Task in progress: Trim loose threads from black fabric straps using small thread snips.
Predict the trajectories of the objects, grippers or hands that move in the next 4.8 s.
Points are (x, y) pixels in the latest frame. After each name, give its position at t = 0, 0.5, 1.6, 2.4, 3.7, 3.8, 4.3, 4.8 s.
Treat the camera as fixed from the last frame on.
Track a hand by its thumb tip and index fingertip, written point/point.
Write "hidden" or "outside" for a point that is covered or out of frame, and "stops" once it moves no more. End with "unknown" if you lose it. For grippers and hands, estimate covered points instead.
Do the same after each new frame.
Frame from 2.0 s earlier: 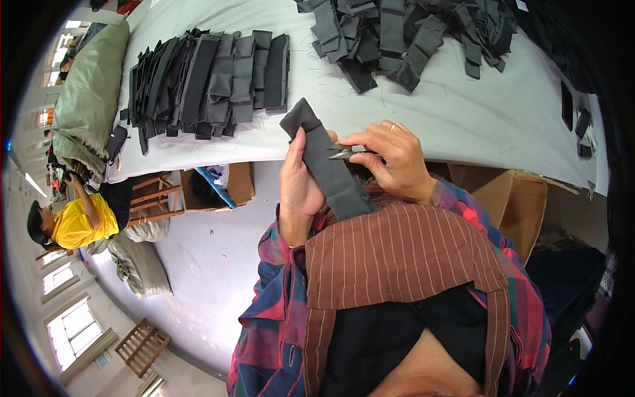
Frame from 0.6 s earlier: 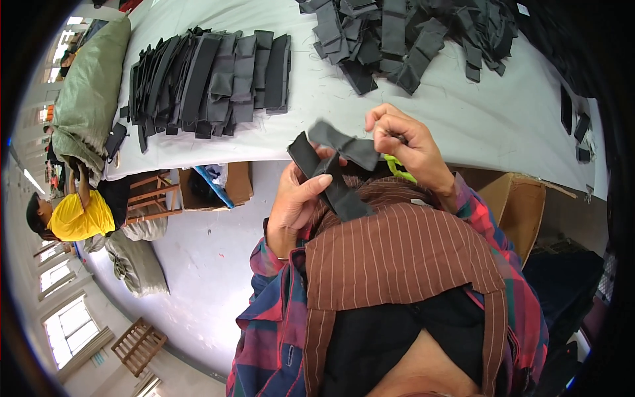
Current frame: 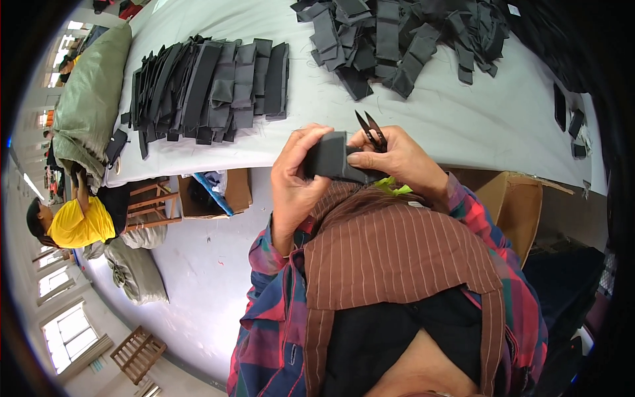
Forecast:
black fabric strap: (335, 159) (319, 138) (294, 132) (297, 134) (321, 137) (321, 140) (328, 148) (347, 163)
thread snips with neon ribbon: (374, 135) (375, 159) (377, 132) (356, 137) (361, 140) (368, 134) (370, 126) (360, 112)
left hand: (328, 166)/(326, 129) (300, 142)/(286, 127) (315, 148)/(293, 124) (330, 154)/(302, 122) (311, 141)/(302, 132) (312, 142)/(304, 133) (320, 143)/(310, 120) (346, 158)/(336, 122)
right hand: (350, 161)/(345, 158) (367, 155)/(362, 147) (370, 140)/(368, 122) (355, 143)/(354, 133) (364, 143)/(359, 133) (368, 137)/(364, 129) (362, 137)/(363, 118) (365, 118)/(359, 103)

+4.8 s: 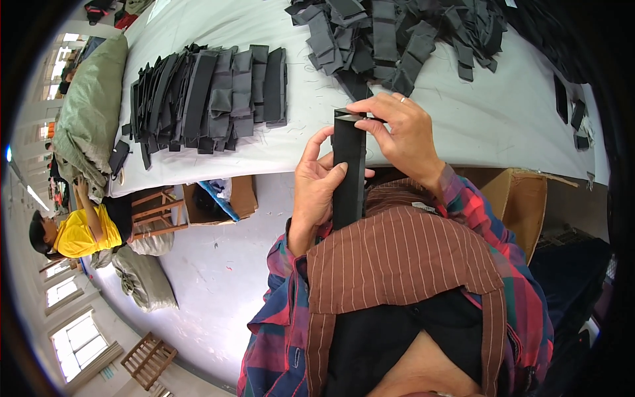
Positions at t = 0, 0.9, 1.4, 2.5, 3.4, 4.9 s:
black fabric strap: (348, 169) (347, 183) (347, 186) (343, 185) (352, 168) (345, 165)
thread snips with neon ribbon: (359, 117) (370, 131) (369, 136) (383, 132) (369, 185) (380, 146)
left hand: (347, 164)/(335, 128) (345, 184)/(348, 137) (344, 186)/(352, 144) (345, 177)/(350, 139) (341, 157)/(334, 144) (345, 161)/(338, 138)
right hand: (364, 123)/(357, 108) (379, 133)/(368, 124) (378, 141)/(369, 130) (384, 137)/(380, 130) (370, 183)/(362, 175) (379, 150)/(377, 141)

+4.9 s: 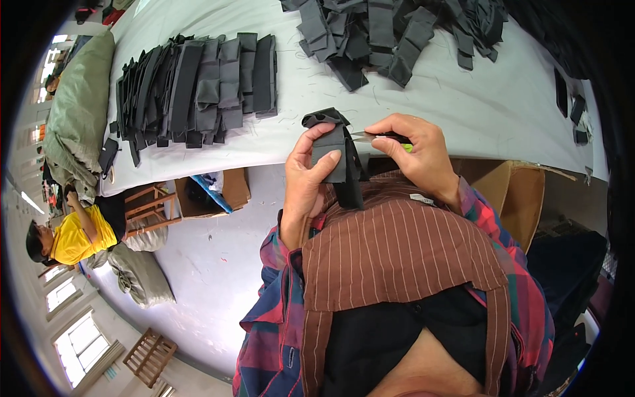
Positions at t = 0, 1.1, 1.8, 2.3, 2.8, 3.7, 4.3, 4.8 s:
black fabric strap: (339, 157) (339, 154) (348, 127) (334, 145) (321, 148) (325, 152) (313, 123) (317, 126)
thread snips with neon ribbon: (377, 137) (375, 135) (387, 79) (365, 146) (364, 116) (390, 107) (355, 150) (356, 146)
left hand: (340, 153)/(332, 128) (342, 153)/(334, 124) (355, 161)/(328, 110) (313, 125)/(328, 125) (303, 129)/(310, 138) (328, 172)/(316, 146) (324, 154)/(304, 149) (331, 155)/(311, 145)
right hand: (375, 141)/(373, 132) (370, 140)/(370, 132) (364, 83)/(367, 83) (363, 143)/(345, 138) (360, 136)/(350, 110) (378, 115)/(369, 97) (353, 159)/(350, 147) (345, 158)/(343, 144)

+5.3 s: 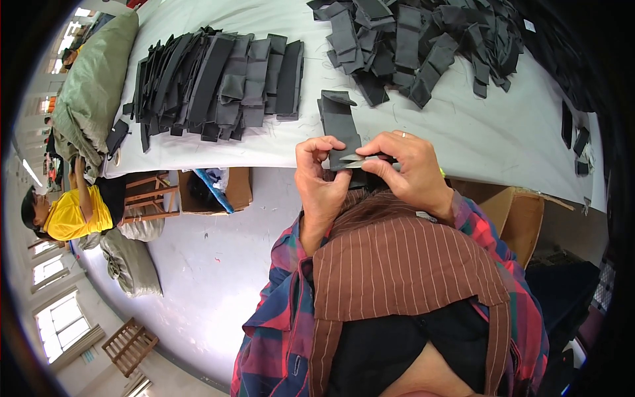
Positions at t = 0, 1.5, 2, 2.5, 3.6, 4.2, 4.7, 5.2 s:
black fabric strap: (340, 137) (349, 137) (345, 136) (347, 137) (355, 138) (354, 137) (355, 142) (343, 138)
thread snips with neon ribbon: (365, 160) (373, 173) (373, 184) (385, 147) (372, 151) (385, 134) (380, 127) (375, 131)
left hand: (350, 165)/(328, 145) (338, 159)/(322, 144) (346, 157)/(350, 142) (351, 158)/(351, 144) (361, 165)/(362, 150) (360, 166)/(358, 153) (358, 143)/(345, 116) (352, 142)/(334, 121)
right hand: (365, 165)/(368, 155) (364, 175)/(360, 168) (378, 180)/(366, 172) (380, 152)/(384, 142) (373, 156)/(373, 145) (365, 147)/(369, 125) (370, 147)/(361, 118) (363, 142)/(354, 130)

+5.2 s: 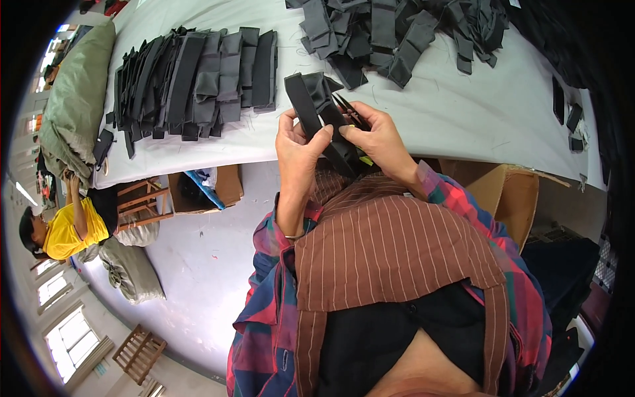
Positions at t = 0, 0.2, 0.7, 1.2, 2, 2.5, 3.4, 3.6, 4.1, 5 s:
thread snips with neon ribbon: (353, 114) (363, 107) (439, 84) (372, 123) (364, 130) (354, 130) (348, 131) (351, 127) (349, 133) (344, 134)
left hand: (329, 127)/(310, 108) (328, 121)/(317, 104) (334, 128)/(329, 106) (335, 130)/(329, 109) (332, 133)/(327, 109) (328, 136)/(324, 107) (329, 135)/(325, 109) stops
right hand: (342, 126)/(332, 115) (351, 116)/(346, 101) (431, 84)/(430, 71) (372, 128)/(369, 119) (365, 133)/(366, 127) (355, 133)/(351, 127) (350, 133)/(346, 129) (355, 131)/(352, 124) (352, 135)/(349, 132) (348, 138)/(342, 133)

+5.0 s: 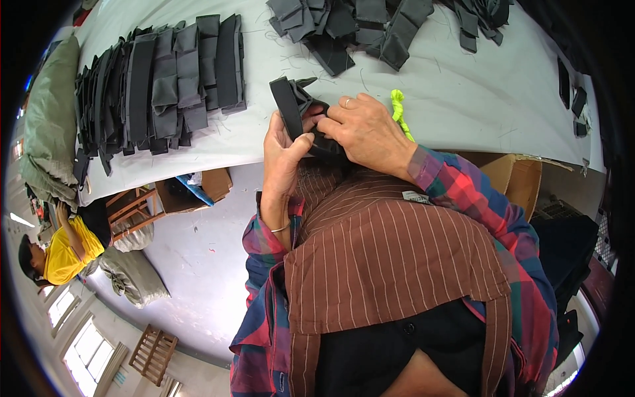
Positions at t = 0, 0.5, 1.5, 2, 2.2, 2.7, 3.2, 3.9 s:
black fabric strap: (305, 119) (307, 123) (62, 99) (85, 109) stops
thread snips with neon ribbon: (329, 128) (336, 126) (370, 103) (376, 109) (376, 123) (402, 143) (396, 137) (423, 151)
left hand: (310, 137)/(304, 105) (310, 138)/(305, 106) (83, 93)/(56, 97) (149, 41)/(142, 26) outside (268, 64)/(258, 31) (240, 90)/(243, 65) (333, 97)/(309, 66)
right hand: (335, 133)/(327, 127) (344, 129)/(340, 120) (364, 109)/(362, 99) (368, 112)/(365, 102) (370, 127)/(368, 115) (396, 145)/(396, 134) (390, 142)/(385, 131) (419, 154)/(414, 141)

